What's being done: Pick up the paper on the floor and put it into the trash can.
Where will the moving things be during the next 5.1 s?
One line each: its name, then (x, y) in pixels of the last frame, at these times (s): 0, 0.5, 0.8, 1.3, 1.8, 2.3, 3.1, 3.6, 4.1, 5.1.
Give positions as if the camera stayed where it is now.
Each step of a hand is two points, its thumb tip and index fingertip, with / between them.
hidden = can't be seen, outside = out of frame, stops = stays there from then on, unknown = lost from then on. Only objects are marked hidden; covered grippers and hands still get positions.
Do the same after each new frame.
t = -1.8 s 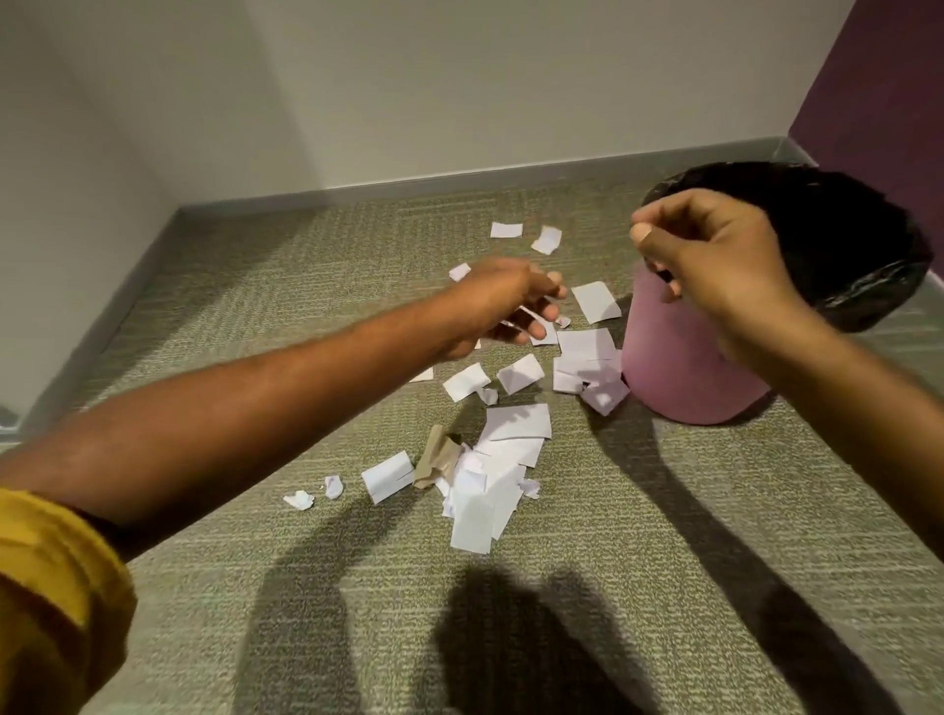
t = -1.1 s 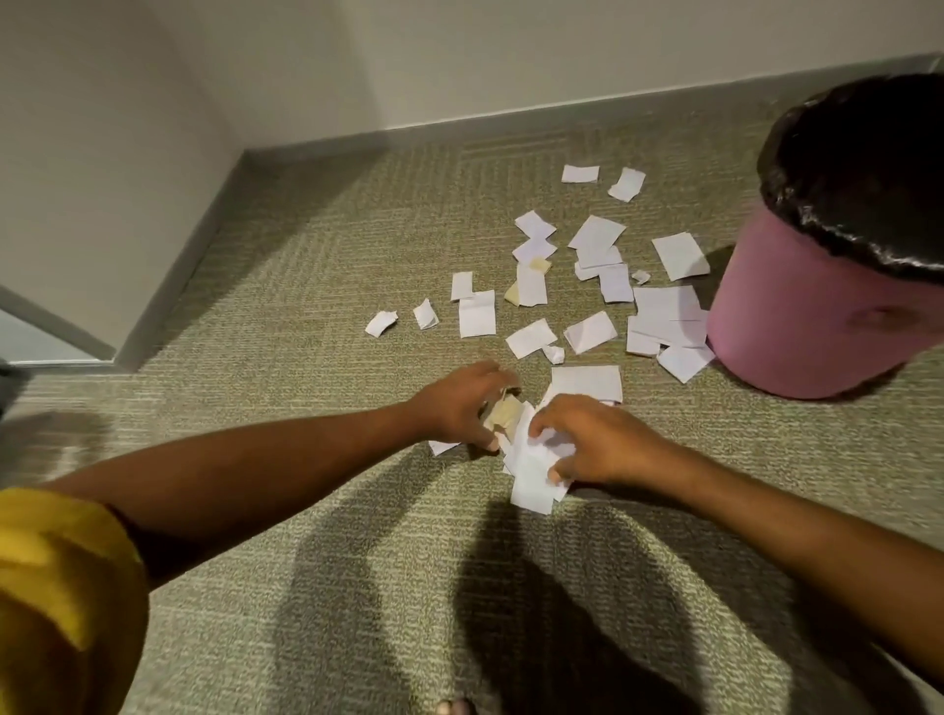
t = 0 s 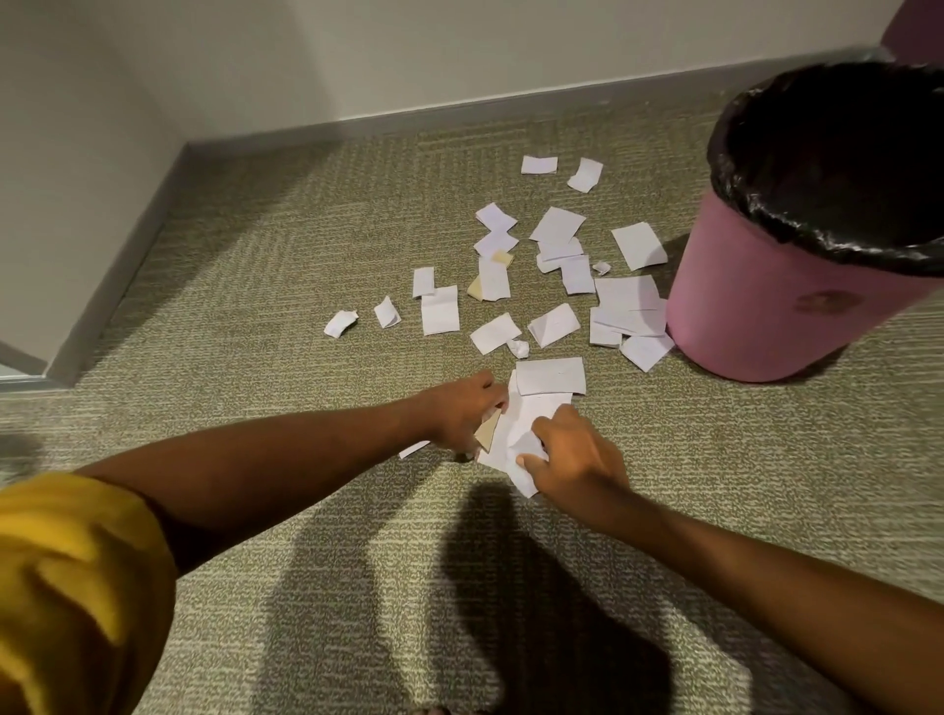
brown paper scraps: (487, 431) (488, 425) (482, 429) (467, 442) (466, 416) (621, 231) (883, 171) hidden hidden hidden
bunch of white paper scraps: (525, 460) (557, 477) (556, 475) (583, 485) (608, 403) (731, 210) (895, 143) hidden hidden hidden
left hand: (473, 450)/(498, 406) (476, 446)/(493, 407) (461, 445)/(476, 417) (452, 462)/(459, 449) (487, 419)/(486, 413) (654, 224)/(658, 233) outside/(902, 129) (921, 18)/(859, 109) (750, 93)/(740, 152) (374, 462)/(363, 430)
right hand: (521, 453)/(541, 446) (577, 478)/(580, 475) (578, 471)/(564, 464) (601, 499)/(608, 495) (605, 431)/(604, 399) (698, 266)/(706, 221) (928, 189)/(923, 142) (919, 184)/(914, 140) (788, 159)/(781, 140) (524, 413)/(523, 401)

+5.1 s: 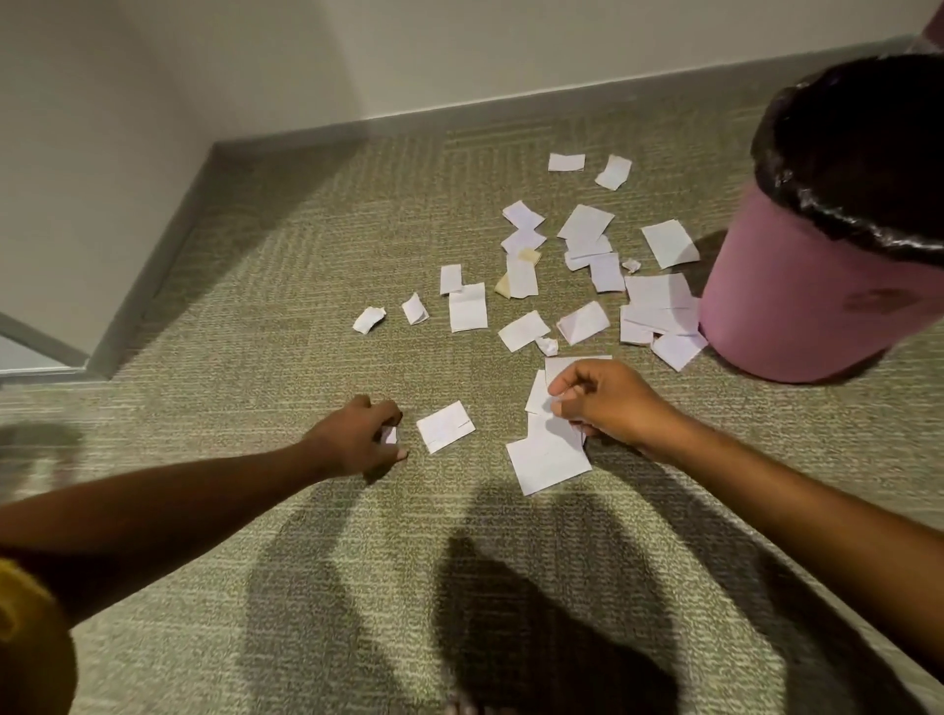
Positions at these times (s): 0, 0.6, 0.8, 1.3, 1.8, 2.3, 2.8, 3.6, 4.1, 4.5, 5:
folded white paper slip: (444, 426) (444, 426) (446, 426) (459, 419) (464, 409) (587, 359) (814, 112) hidden hidden hidden hidden
large white paper pieces: (549, 457) (538, 461) (535, 460) (573, 406) (608, 432) (646, 345) (908, 93) hidden hidden hidden hidden
stack of white paper pieces: (543, 395) (543, 395) (543, 395) (543, 395) (543, 395) (543, 395) (543, 395) (543, 395) (543, 395) (543, 395) (572, 411)
left hand: (404, 457)/(393, 425) (384, 441)/(387, 429) (413, 427)/(415, 414) (463, 452)/(449, 410) (461, 423)/(445, 412) (605, 314)/(585, 333) (799, 51)/(824, 125) outside/(897, 104) (607, 202)/(608, 227) (530, 350)/(514, 338) (511, 330)/(511, 329)
right hand: (558, 411)/(557, 399) (560, 505)/(545, 440) (575, 463)/(551, 445) (589, 411)/(585, 389) (631, 418)/(619, 399) (658, 328)/(651, 304) (925, 76)/(924, 55) outside (776, 232)/(763, 231) (605, 386)/(606, 373) (582, 456)/(583, 399)

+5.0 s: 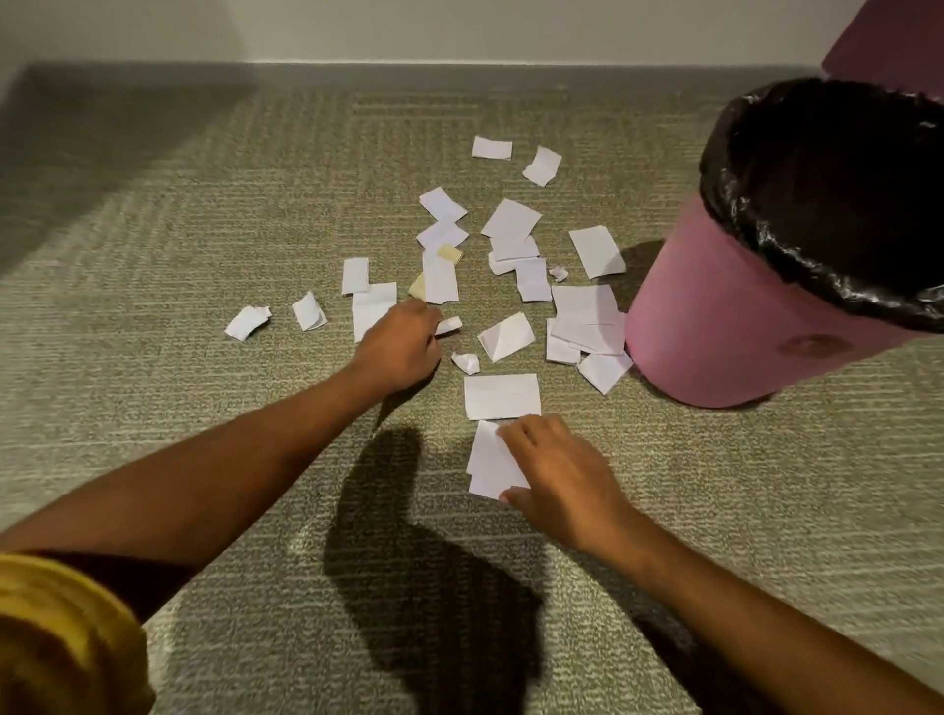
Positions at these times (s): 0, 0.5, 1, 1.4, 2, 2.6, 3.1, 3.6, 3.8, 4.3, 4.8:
white paper slip: (447, 326) (493, 367) (513, 385) (511, 378) (505, 309) (721, 8) (843, 202) hidden hidden hidden hidden
rectangular white paper: (501, 395) (501, 395) (523, 391) (518, 395) (517, 335) (790, 70) hidden hidden hidden hidden hidden
stack of white paper pieces: (494, 460) (517, 444) (529, 440) (479, 485) (512, 437) outside hidden hidden hidden hidden hidden
bunch of folded white slips: (506, 336) (506, 336) (506, 336) (506, 336) (506, 336) (506, 336) (506, 336) (506, 336) (506, 336) (513, 335) (496, 304)
left hand: (426, 344)/(426, 342) (497, 368)/(480, 369) (507, 400)/(500, 362) (496, 382)/(501, 359) (511, 323)/(503, 320) (737, 70)/(735, 77) (883, 127)/(851, 87) (641, 149)/(644, 146) (542, 240)/(548, 236) (522, 357)/(521, 309) (484, 291)/(480, 306)
right hand: (503, 495)/(505, 428) (532, 440)/(534, 437) (533, 441)/(546, 437) (465, 515)/(494, 464) (507, 437)/(520, 431) outside outside (903, 136)/(883, 131) (774, 173)/(758, 165) (605, 348)/(598, 348) (575, 372)/(603, 357)

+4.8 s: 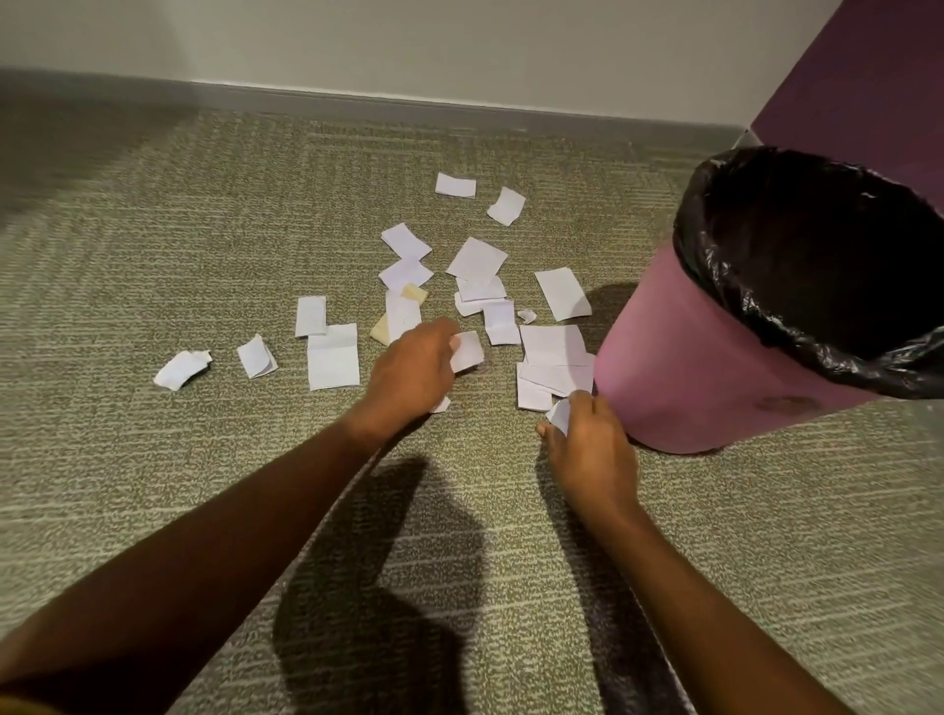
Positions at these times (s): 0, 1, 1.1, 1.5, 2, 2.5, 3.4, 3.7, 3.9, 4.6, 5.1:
bunch of folded white slips: (466, 351) (439, 392) (443, 392) (525, 387) (524, 392) (501, 399) (488, 391) (484, 386) (478, 380) (526, 303) (821, 115)
bunch of white paper squares: (559, 416) (559, 413) (562, 415) (572, 424) (559, 428) (563, 403) (540, 349) (532, 361) (527, 364) (579, 299) (917, 79)
left hand: (453, 337)/(448, 352) (447, 410)/(430, 392) (449, 406)/(435, 392) (536, 392)/(515, 392) (533, 400)/(509, 393) (493, 406)/(488, 383) (492, 391)/(477, 396) (488, 385)/(477, 387) (485, 375)/(477, 380) (519, 289)/(535, 315) (773, 134)/(772, 156)
right hand: (548, 421)/(575, 405) (558, 427)/(570, 416) (573, 437)/(574, 427) (563, 432)/(558, 397) (551, 433)/(538, 395) (574, 420)/(556, 406) (553, 368)/(547, 350) (560, 360)/(549, 314) (553, 366)/(545, 352) (553, 331)/(560, 306) (788, 233)/(830, 131)

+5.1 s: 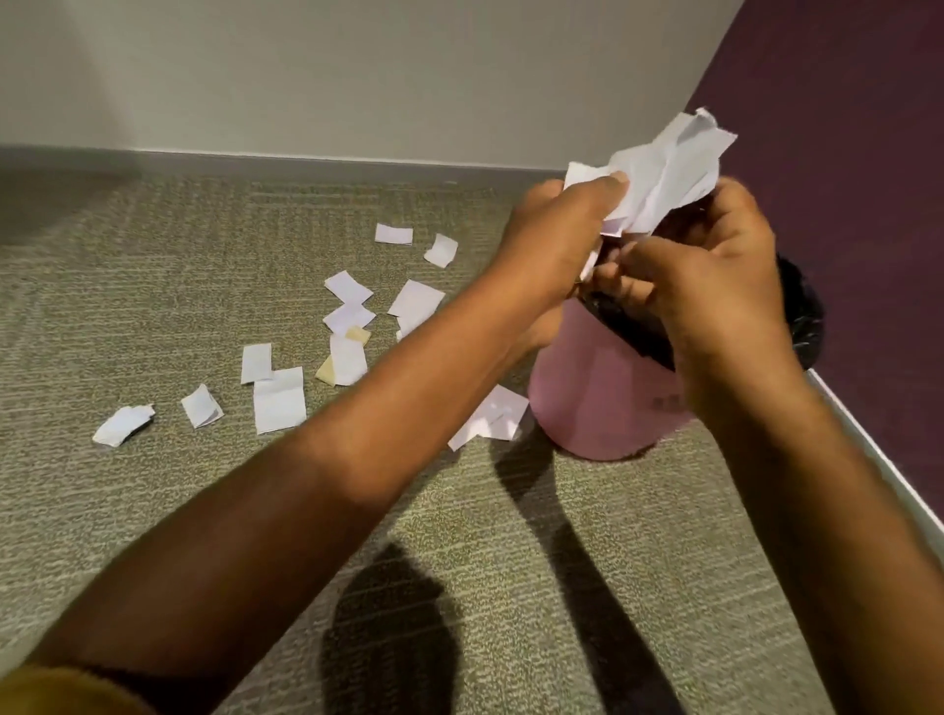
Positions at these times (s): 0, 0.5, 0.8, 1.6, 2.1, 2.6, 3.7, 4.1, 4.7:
bunch of folded white slips: (627, 184) (665, 286) hidden hidden hidden hidden hidden hidden hidden
bunch of white paper squares: (683, 159) (674, 321) hidden hidden hidden hidden hidden hidden hidden
bunch of creased white papers: (491, 417) (491, 417) (491, 417) (488, 411) (484, 409) (486, 410) (461, 367) (469, 344) (466, 335)
left hand: (610, 195)/(615, 210) (712, 231)/(703, 245) (684, 242)/(680, 248) (478, 447)/(455, 413) (470, 441)/(455, 410) (446, 435)/(454, 398) (430, 376)/(439, 364) (435, 367)/(440, 343) (438, 365)/(443, 336)
right hand: (625, 268)/(642, 193) (718, 303)/(724, 236) (704, 303)/(710, 246) (527, 357)/(516, 345) (508, 399)/(494, 385) (481, 444)/(492, 403) (485, 337)/(496, 327) (479, 336)/(493, 334) (484, 329)/(466, 304)

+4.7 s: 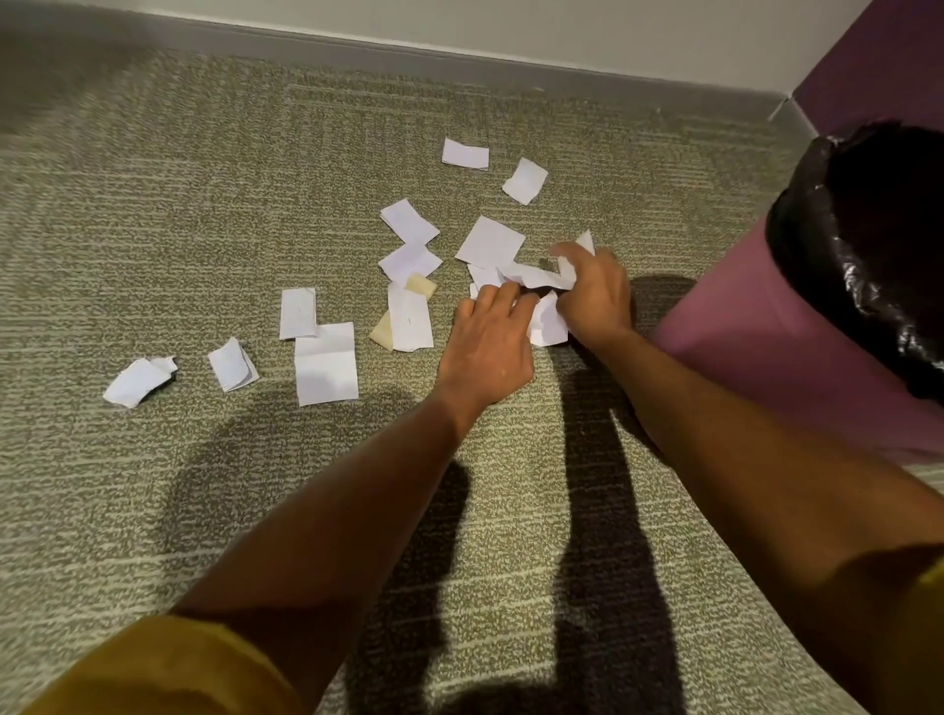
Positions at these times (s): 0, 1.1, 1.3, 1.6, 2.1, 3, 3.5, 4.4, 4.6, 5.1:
bunch of creased white papers: (543, 292) (521, 281) (565, 223) outside outside hidden hidden hidden hidden hidden
torn white paper scrap: (139, 380) (139, 380) (139, 380) (139, 380) (139, 380) (139, 380) (153, 361) (229, 365) (228, 368) (224, 398)
small folded paper scrap: (232, 364) (232, 364) (232, 364) (232, 364) (232, 364) (232, 364) (232, 364) (233, 364) (232, 367) (228, 398)
creased white paper sheet: (326, 364) (326, 364) (326, 364) (326, 364) (326, 364) (326, 364) (326, 364) (306, 357) (310, 358) (383, 320)
left hand: (519, 335)/(528, 298) (503, 304)/(502, 286) (546, 248)/(544, 226) (863, 53)/(828, 35) outside (371, 192)/(362, 181) (202, 367)/(161, 358) (273, 394)/(229, 353) (260, 363)/(221, 367) (272, 391)/(228, 377)
right hand: (580, 293)/(558, 257) (545, 321)/(547, 311) (581, 265)/(573, 261) (934, 63)/(889, 48) outside (575, 129)/(571, 119) (371, 312)/(372, 303) (308, 370)/(337, 328) (321, 368)/(344, 314) (399, 333)/(409, 284)

